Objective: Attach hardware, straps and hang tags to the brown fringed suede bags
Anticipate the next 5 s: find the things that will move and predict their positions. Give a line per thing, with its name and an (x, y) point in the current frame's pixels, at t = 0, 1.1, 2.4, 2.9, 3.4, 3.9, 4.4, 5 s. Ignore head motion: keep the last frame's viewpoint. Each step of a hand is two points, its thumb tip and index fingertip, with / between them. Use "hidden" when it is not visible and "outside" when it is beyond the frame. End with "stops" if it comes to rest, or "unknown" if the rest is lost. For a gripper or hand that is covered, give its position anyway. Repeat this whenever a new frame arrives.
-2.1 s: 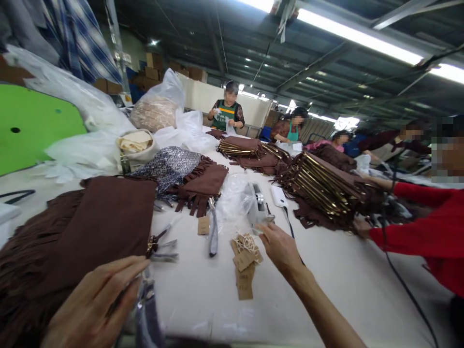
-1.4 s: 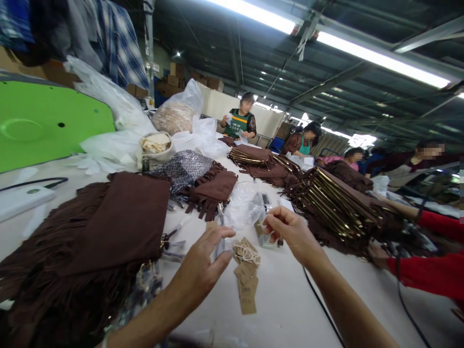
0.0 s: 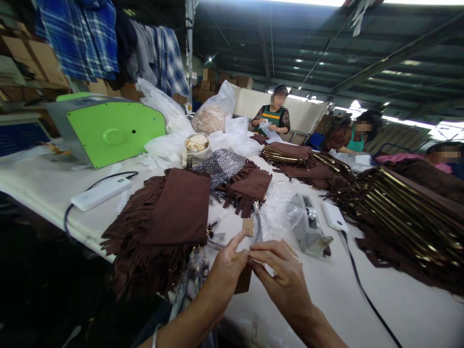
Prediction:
brown fringed suede bag with strap: (174, 213) (174, 213) (174, 213) (174, 213) (176, 211) (171, 194) (152, 195) (147, 198)
kraft hang tag with string: (243, 278) (238, 294) (224, 292) (225, 289) (226, 289) hidden hidden hidden
left hand: (252, 247)/(246, 232) (233, 303)/(234, 276) (211, 263)/(211, 270) (207, 255)/(198, 267) (192, 249)/(193, 246) (175, 224)/(173, 222) (143, 227)/(147, 221) (149, 223)/(158, 227)
right hand: (253, 259)/(247, 258) (249, 273)/(252, 277) (212, 262)/(211, 276) (213, 258)/(212, 265) (209, 250)/(210, 257) (186, 216)/(183, 213) (154, 220)/(146, 223) (163, 226)/(162, 228)

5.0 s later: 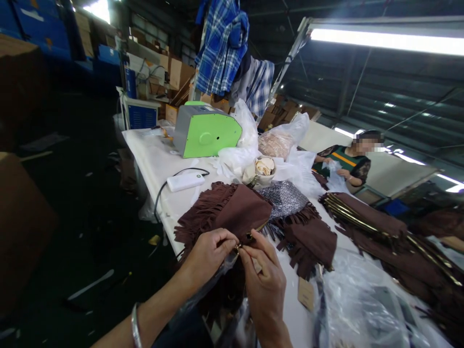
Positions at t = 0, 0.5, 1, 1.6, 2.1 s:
brown fringed suede bag with strap: (236, 212) (236, 213) (241, 222) (253, 229) (248, 227)
left hand: (236, 240)/(238, 246) (231, 232)/(233, 240) (238, 266)/(238, 269) (240, 272)/(238, 276) (235, 271)/(237, 270)
right hand: (246, 250)/(241, 250) (243, 256)/(243, 246) (258, 287)/(256, 269) (267, 284)/(260, 271) (247, 275)/(238, 277)

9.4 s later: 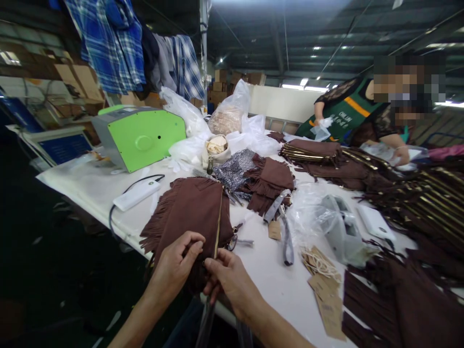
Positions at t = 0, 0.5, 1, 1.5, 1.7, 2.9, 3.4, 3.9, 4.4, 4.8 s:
brown fringed suede bag with strap: (194, 217) (191, 223) (188, 223) (197, 197) (204, 199) (202, 206) stops
kraft hang tag with string: hidden hidden hidden hidden hidden hidden (336, 284) (318, 277) (298, 274) (301, 262)
kraft hang tag: hidden hidden hidden hidden hidden hidden hidden (337, 308) (315, 297) (301, 290)
left hand: (199, 243)/(203, 243) (210, 204)/(215, 195) (177, 190)/(186, 194) (230, 195)/(230, 202) (232, 225)/(251, 225) (231, 206)/(229, 199) (289, 252)/(290, 252) (333, 247)/(337, 253) (324, 256)/(323, 258) (301, 260)/(302, 248)
right hand: (204, 260)/(205, 261) (179, 273)/(177, 263) (204, 208)/(200, 202) (222, 236)/(218, 231) (246, 258)/(243, 246) (322, 265)/(324, 274) (351, 247)/(344, 257) (331, 255)/(323, 265) (340, 224)/(326, 221) (353, 218)/(344, 215)

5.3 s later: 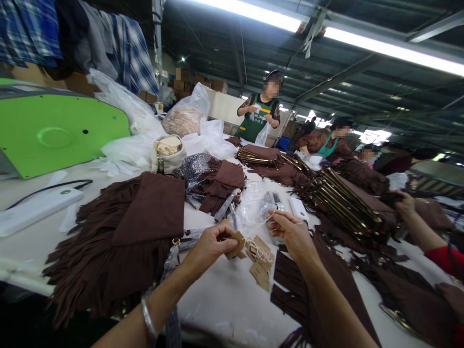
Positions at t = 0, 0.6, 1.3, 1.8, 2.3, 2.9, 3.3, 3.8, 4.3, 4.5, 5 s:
kraft hang tag with string: (235, 246) (256, 243) (240, 256) (249, 249) (236, 242) (197, 251) (184, 247) (175, 241) (175, 242) (189, 265) (228, 279)
kraft hang tag: (240, 252) (258, 253) (242, 253) (251, 257) (240, 259) (261, 276) hidden hidden hidden hidden hidden
left hand: (240, 243)/(237, 241) (242, 239)/(241, 237) (243, 218)/(242, 212) (245, 240)/(246, 245) (234, 237)/(233, 243) (203, 248)/(198, 252) (190, 241)/(184, 246) (181, 232)/(174, 240) (180, 238)/(172, 247) (196, 259)/(189, 267) (197, 259)/(199, 242)
right hand: (273, 214)/(271, 213) (277, 217)/(274, 217) (248, 231)/(244, 236) (257, 221)/(256, 221) (243, 242)/(244, 225) (248, 236)/(245, 226) (205, 256)/(205, 256) (196, 253)/(196, 256) (224, 261)/(222, 264) (235, 271)/(231, 263) (208, 252)/(205, 252)

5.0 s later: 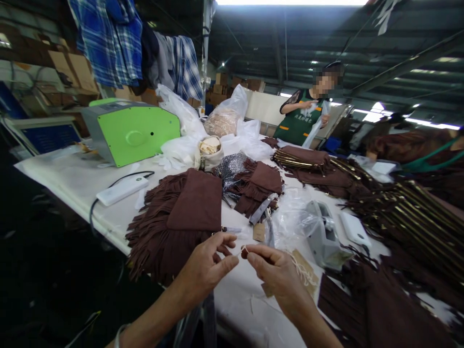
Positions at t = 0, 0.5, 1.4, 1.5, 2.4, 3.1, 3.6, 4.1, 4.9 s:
brown fringed suede bag with strap: (187, 206) (187, 206) (187, 206) (187, 206) (187, 206) (193, 199) (189, 199) stops
left hand: (236, 257)/(237, 241) (228, 262)/(223, 282) (211, 238)/(219, 225) (218, 241)/(225, 229) (212, 245)/(213, 236) (202, 223)/(204, 224) (199, 219)/(202, 220) (201, 223)/(204, 222) (209, 218)/(207, 225)
right hand: (247, 253)/(242, 252) (237, 266)/(237, 275) (226, 241)/(225, 251) (226, 241)/(225, 251) (231, 244)/(229, 251) (213, 229)/(208, 234) (210, 224)/(205, 230) (209, 223)/(206, 227) (212, 229)/(213, 234)

